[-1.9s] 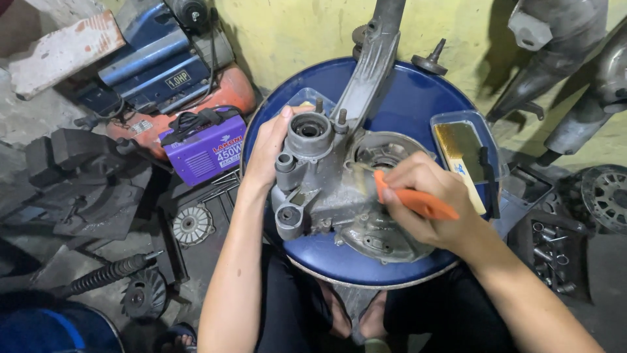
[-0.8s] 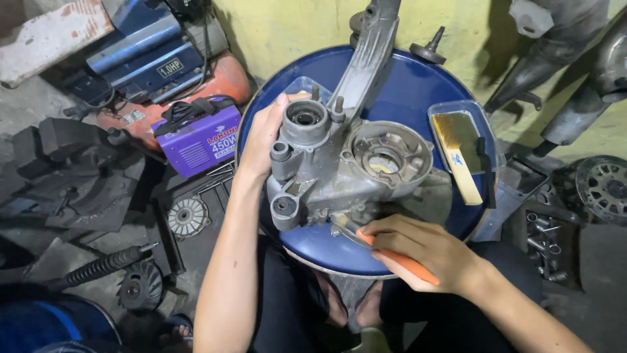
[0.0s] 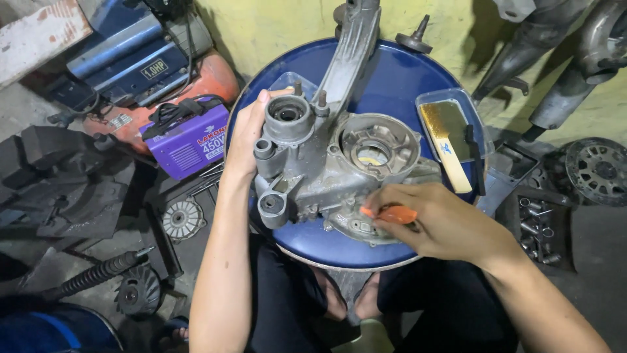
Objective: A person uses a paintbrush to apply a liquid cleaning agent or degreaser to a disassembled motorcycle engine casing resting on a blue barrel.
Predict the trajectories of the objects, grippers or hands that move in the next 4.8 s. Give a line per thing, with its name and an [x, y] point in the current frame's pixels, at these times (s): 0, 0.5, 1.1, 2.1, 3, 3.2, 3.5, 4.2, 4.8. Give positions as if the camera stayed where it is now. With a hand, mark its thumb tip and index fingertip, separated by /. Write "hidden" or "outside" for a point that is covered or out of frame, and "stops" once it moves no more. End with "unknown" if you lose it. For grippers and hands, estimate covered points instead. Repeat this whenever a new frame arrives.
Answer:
orange-handled paintbrush: [385, 213] [412, 232] [361, 268] [412, 256] [426, 231] [435, 227] [383, 216] [408, 215] [420, 219]
right hand: [376, 227]/[368, 217] [401, 244]/[400, 239] [367, 272]/[352, 259] [406, 267]/[391, 253] [411, 240]/[410, 233] [423, 237]/[418, 230] [373, 223]/[371, 218] [397, 232]/[391, 221] [410, 233]/[402, 224]

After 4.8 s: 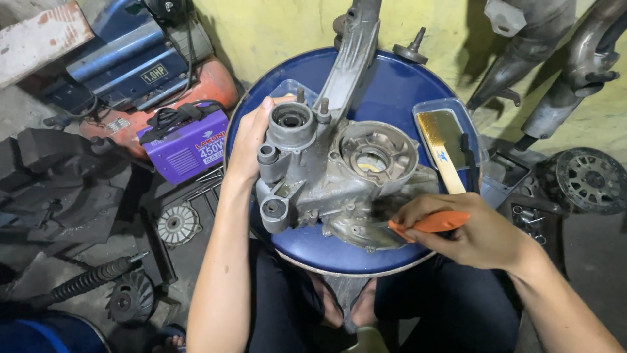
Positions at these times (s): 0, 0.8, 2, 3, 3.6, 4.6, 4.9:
orange-handled paintbrush: [419, 225] [409, 223] [407, 225] [400, 259] [406, 234] [405, 244] [419, 240]
right hand: [409, 237]/[402, 229] [400, 239]/[394, 231] [403, 238]/[390, 228] [387, 263]/[384, 252] [397, 242]/[388, 229] [400, 243]/[384, 223] [414, 240]/[399, 218]

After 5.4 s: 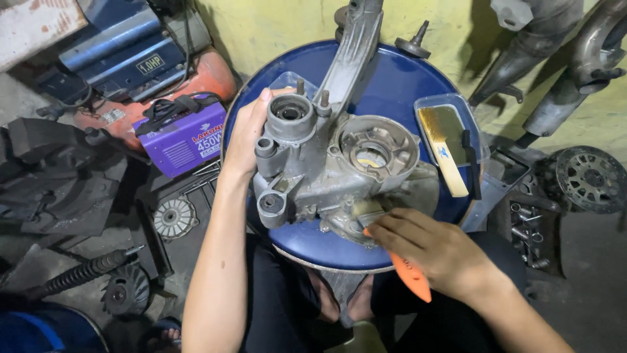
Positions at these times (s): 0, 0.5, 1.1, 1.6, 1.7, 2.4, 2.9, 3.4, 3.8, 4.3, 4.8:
orange-handled paintbrush: [392, 251] [421, 242] [423, 238] [397, 251] [401, 249] [394, 252] [416, 246] [421, 241] [399, 253] [442, 242] [420, 248]
right hand: [391, 244]/[369, 229] [416, 244]/[402, 221] [424, 238]/[404, 214] [386, 237]/[375, 224] [391, 238]/[384, 225] [381, 237]/[374, 226] [412, 246]/[403, 222] [417, 237]/[406, 218] [388, 242]/[379, 227] [427, 226]/[425, 211] [406, 245]/[403, 223]

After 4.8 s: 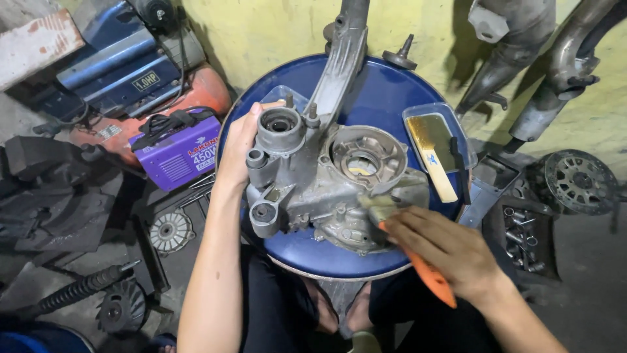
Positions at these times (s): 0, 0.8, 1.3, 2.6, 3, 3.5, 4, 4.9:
orange-handled paintbrush: [408, 252] [407, 254] [411, 245] [447, 230] [417, 245] [416, 246] [387, 228] [366, 182]
right hand: [395, 250]/[390, 228] [392, 246]/[387, 230] [389, 237]/[393, 233] [422, 216]/[428, 208] [395, 230]/[404, 219] [397, 230]/[403, 216] [366, 210]/[365, 203] [338, 182]/[344, 177]

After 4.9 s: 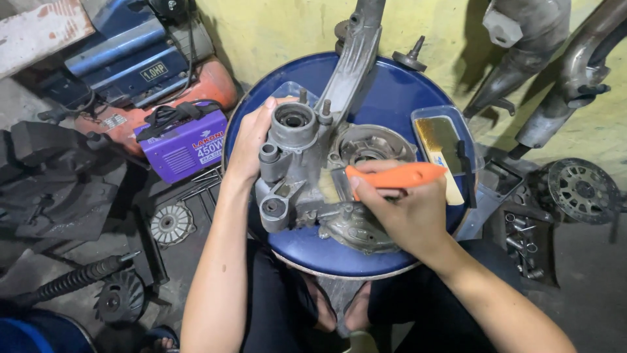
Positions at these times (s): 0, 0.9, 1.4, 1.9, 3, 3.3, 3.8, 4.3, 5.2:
orange-handled paintbrush: [380, 179] [343, 184] [315, 161] [387, 194] [349, 258] [368, 248] [363, 245] [331, 268] [373, 251]
right hand: [353, 178]/[359, 174] [314, 187]/[312, 179] [300, 181]/[288, 170] [375, 205]/[356, 187] [335, 254]/[333, 235] [350, 241]/[351, 229] [345, 234]/[348, 225] [315, 255]/[317, 241] [358, 242]/[359, 231]

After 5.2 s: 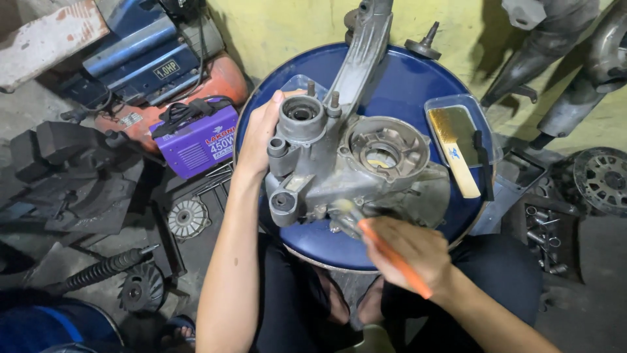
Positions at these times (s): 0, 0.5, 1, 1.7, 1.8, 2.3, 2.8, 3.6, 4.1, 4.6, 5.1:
orange-handled paintbrush: [382, 246] [369, 259] [376, 258] [424, 242] [434, 242] [433, 230] [414, 227] [391, 278] [365, 286] [390, 300] [376, 289]
right hand: [367, 236]/[368, 225] [355, 243]/[351, 230] [365, 247]/[360, 233] [408, 241]/[409, 228] [416, 242]/[419, 231] [414, 230]/[412, 220] [384, 230]/[385, 216] [380, 267]/[372, 252] [360, 274]/[351, 259] [393, 300]/[377, 273] [374, 286]/[366, 267]

